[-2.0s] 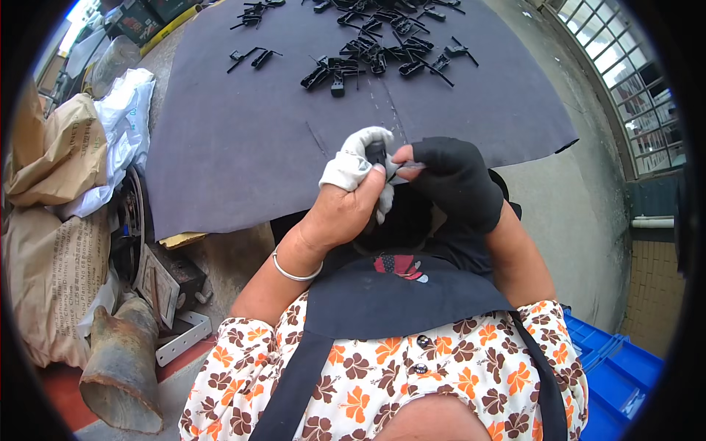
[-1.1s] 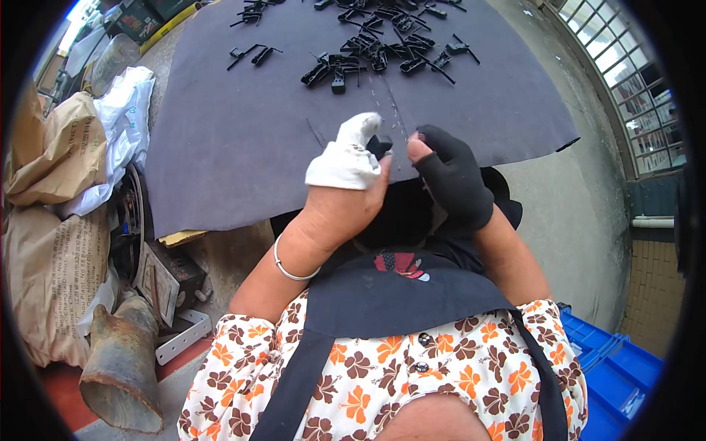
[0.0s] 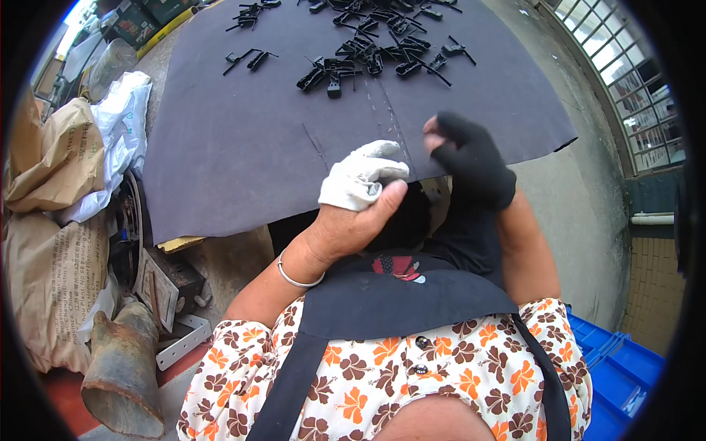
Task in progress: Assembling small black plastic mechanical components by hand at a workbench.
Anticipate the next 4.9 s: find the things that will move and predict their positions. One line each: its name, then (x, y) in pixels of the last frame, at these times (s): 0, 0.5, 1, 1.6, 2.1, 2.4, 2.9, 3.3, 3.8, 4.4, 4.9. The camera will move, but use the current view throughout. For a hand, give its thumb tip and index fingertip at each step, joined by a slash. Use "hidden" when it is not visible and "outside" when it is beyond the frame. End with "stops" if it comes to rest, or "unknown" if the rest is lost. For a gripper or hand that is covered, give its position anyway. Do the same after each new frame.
small flat metal wrench tool: hidden hidden hidden hidden (502, 192) (505, 227) (502, 224) (484, 207) (443, 172) (411, 149) (383, 131)
black plastic component: (437, 63) (428, 93) (422, 102) hidden hidden hidden hidden hidden (424, 217) (394, 141) (374, 130)
black plastic component: (408, 68) (396, 100) (405, 119) stops
left hand: (400, 186)/(401, 173) (363, 150)/(366, 139) (374, 143)/(368, 126) (383, 140)/(381, 126) (354, 227)/(361, 217) (397, 216)/(400, 207) (394, 226)/(395, 220) (392, 204)/(390, 198) (397, 223)/(397, 202) (384, 145)/(384, 124) (374, 143)/(372, 125)
right hand: (430, 143)/(429, 132) (427, 110)/(429, 105) (433, 126)/(438, 121) (397, 153)/(400, 147) (496, 189)/(499, 186) (501, 223)/(507, 226) (501, 221)/(505, 225) (480, 209)/(485, 206) (433, 179)/(425, 179) (401, 167)/(398, 137) (387, 136)/(389, 141)

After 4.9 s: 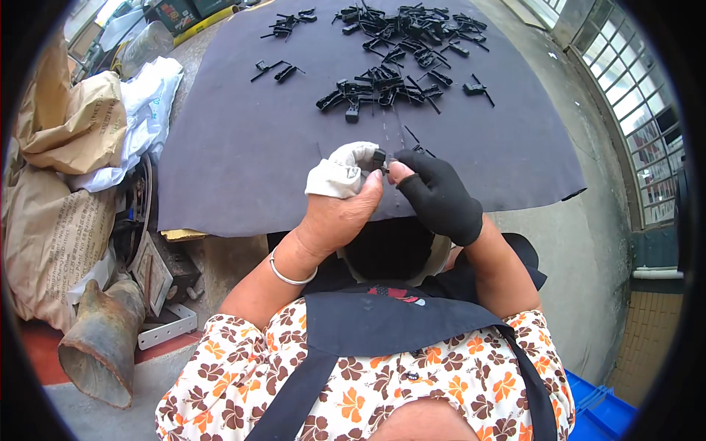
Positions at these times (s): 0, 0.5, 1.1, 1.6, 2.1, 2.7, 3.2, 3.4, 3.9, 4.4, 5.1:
small flat metal wrench tool: (389, 161) (396, 158) (412, 168) (395, 173) (405, 167) (414, 156) (420, 170) (416, 168) (407, 163) (413, 166) (405, 170)
black plastic component: (377, 160) (382, 163) (386, 173) (381, 174) hidden hidden hidden hidden hidden hidden hidden
black plastic component: (419, 149) (419, 149) (419, 149) (419, 149) (405, 157) (396, 179) (403, 180) (406, 164) (397, 165) stops
left hand: (379, 172)/(380, 154) (389, 176)/(382, 153) (393, 185)/(401, 161) (386, 187)/(392, 171) (389, 199)/(392, 179) (383, 173)/(397, 167) (391, 182)/(400, 176) (394, 176)/(395, 158) (395, 178)/(397, 162) (406, 179)/(395, 156) (396, 182)/(403, 162)
right hand: (393, 167)/(394, 172) (394, 164)/(387, 167) (399, 182)/(401, 174) (392, 184)/(387, 184) (407, 175)/(409, 148) (409, 166)/(404, 162) (402, 184)/(413, 165) (391, 190)/(406, 178) (404, 171)/(398, 172) (412, 175)/(405, 171) (407, 181)/(405, 180)

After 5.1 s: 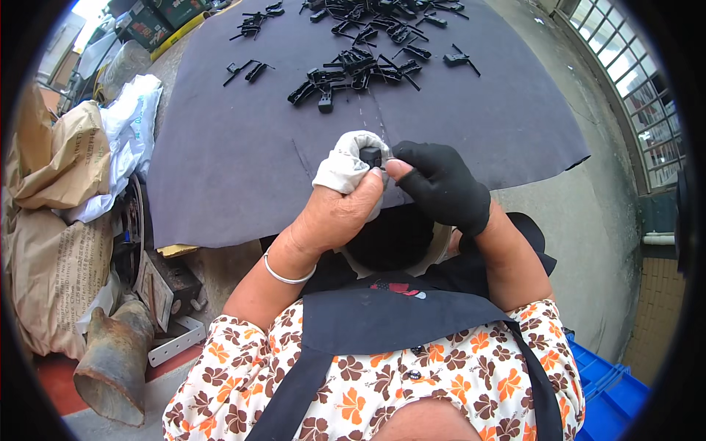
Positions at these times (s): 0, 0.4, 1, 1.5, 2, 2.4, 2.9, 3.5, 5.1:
small flat metal wrench tool: (387, 157) (402, 180) (432, 114) (422, 130) (401, 173) (405, 165) (398, 166) (395, 197) hidden
black plastic component: (371, 157) (391, 196) hidden hidden hidden hidden hidden hidden hidden
black plastic component: hidden hidden (377, 122) (385, 149) (364, 150) (400, 173) (392, 172) (367, 170) hidden
left hand: (378, 171)/(383, 148) (395, 214)/(394, 183) (371, 129)/(376, 112) (391, 166)/(377, 125) (376, 152)/(367, 132) (398, 197)/(415, 160) (389, 182)/(403, 145) (387, 189)/(393, 146) (350, 221)/(360, 211)
right hand: (391, 168)/(389, 168) (405, 180)/(405, 187) (429, 121)/(439, 123) (408, 147)/(407, 137) (386, 175)/(387, 163) (393, 177)/(409, 168) (397, 175)/(393, 175) (396, 204)/(389, 190) (503, 120)/(492, 145)

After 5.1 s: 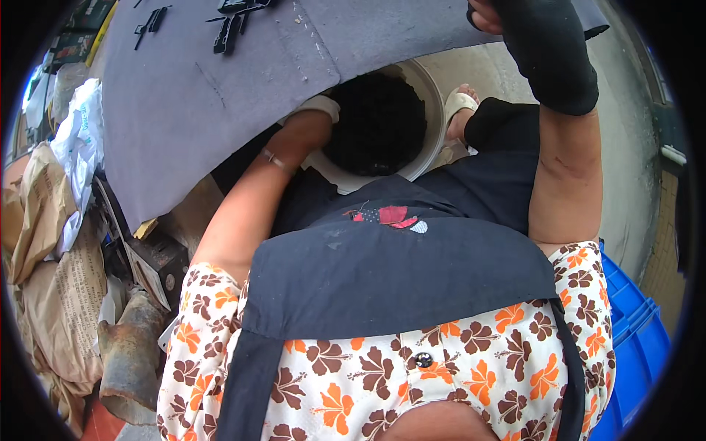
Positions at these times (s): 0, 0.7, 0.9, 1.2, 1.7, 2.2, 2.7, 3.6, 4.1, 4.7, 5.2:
small flat metal wrench tool: hidden hidden hidden (326, 169) (309, 97) (295, 39) (286, 45) (313, 52) (299, 54) (319, 31) (314, 53)
black plastic component: hidden hidden (382, 141) (305, 105) (286, 57) (282, 55) (271, 65) (265, 67) (278, 66) hidden hidden
black plastic component: (226, 34) (226, 34) (226, 34) (226, 34) (226, 34) (226, 34) (226, 34) (226, 34) (226, 34) (226, 34) (281, 68)
left hand: (321, 129)/(331, 115) (365, 107)/(366, 100) (380, 117)/(382, 102) (289, 74)/(284, 62) (285, 74)/(281, 23) (279, 72)/(270, 27) (278, 79)/(264, 38) (269, 79)/(277, 38) (291, 79)/(291, 53) (253, 63)/(221, 46) (256, 77)/(255, 64)
right hand: outside outside (377, 55)/(379, 34) (332, 152)/(326, 139) (290, 55)/(304, 43) (294, 53)/(292, 58) (280, 56)/(291, 75) (304, 67)/(297, 48) (300, 61)/(301, 64) (319, 45)/(348, 49) (301, 69)/(295, 49)

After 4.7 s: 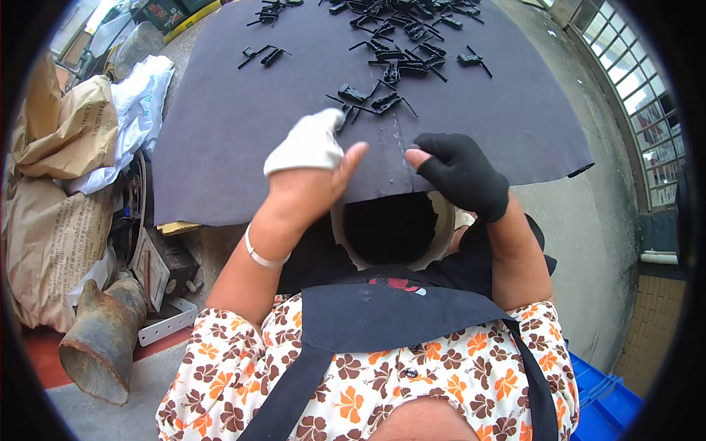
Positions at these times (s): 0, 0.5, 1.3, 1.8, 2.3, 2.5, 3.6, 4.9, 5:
small flat metal wrench tool: (413, 147) (403, 160) (418, 145) (404, 150) (414, 159) (421, 149) (409, 150) (416, 146) (407, 157)
black plastic component: (343, 115) (384, 162) (399, 156) (395, 157) (371, 137) (390, 153) hidden hidden hidden
black plastic component: (352, 95) (352, 95) (352, 95) (352, 95) (352, 95) (352, 95) (350, 102) (396, 158) (395, 156)
left hand: (359, 146)/(339, 119) (369, 160)/(368, 150) (399, 165)/(403, 146) (387, 163)/(397, 141) (379, 145)/(379, 119) (391, 164)/(398, 135) (343, 111)/(344, 100) (401, 173)/(411, 133) (398, 169)/(408, 129)
right hand: (411, 157)/(423, 166) (391, 167)/(391, 151) (405, 148)/(411, 151) (398, 158)/(390, 162) (407, 164)/(408, 148) (405, 167)/(408, 150) (403, 158)/(414, 158) (412, 155)/(408, 163) (409, 165)/(401, 170)

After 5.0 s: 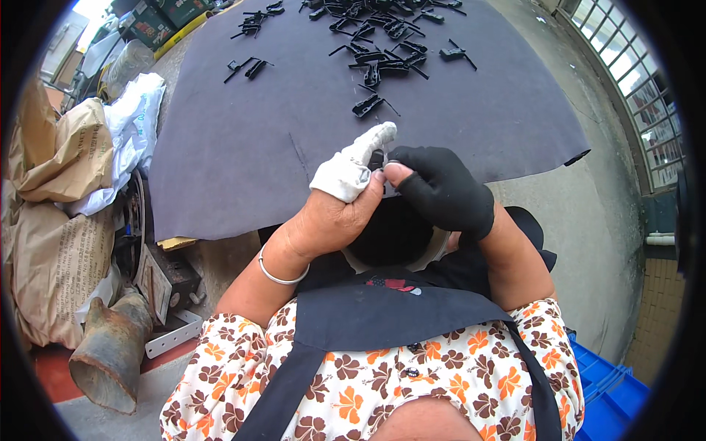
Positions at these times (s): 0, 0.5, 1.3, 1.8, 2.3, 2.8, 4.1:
small flat metal wrench tool: (389, 161) (387, 166) (404, 163) (403, 174) (389, 170) hidden (408, 151)
black plastic component: (376, 161) (376, 162) (375, 165) (370, 163) (364, 156) (372, 193) hidden
black plastic component: (367, 106) (367, 106) (367, 106) (367, 106) (367, 106) (367, 106) (388, 145)
left hand: (380, 173)/(388, 131) (369, 186)/(387, 147) (376, 181)/(391, 156) (372, 174)/(388, 146) (367, 171)/(380, 147) (376, 209)/(379, 179) (382, 163)/(384, 137)
right hand: (390, 168)/(385, 174) (382, 173)/(377, 172) (394, 174)/(393, 168) (390, 192)/(392, 184) (384, 184)/(385, 188) (398, 162)/(402, 160) (381, 169)/(391, 153)

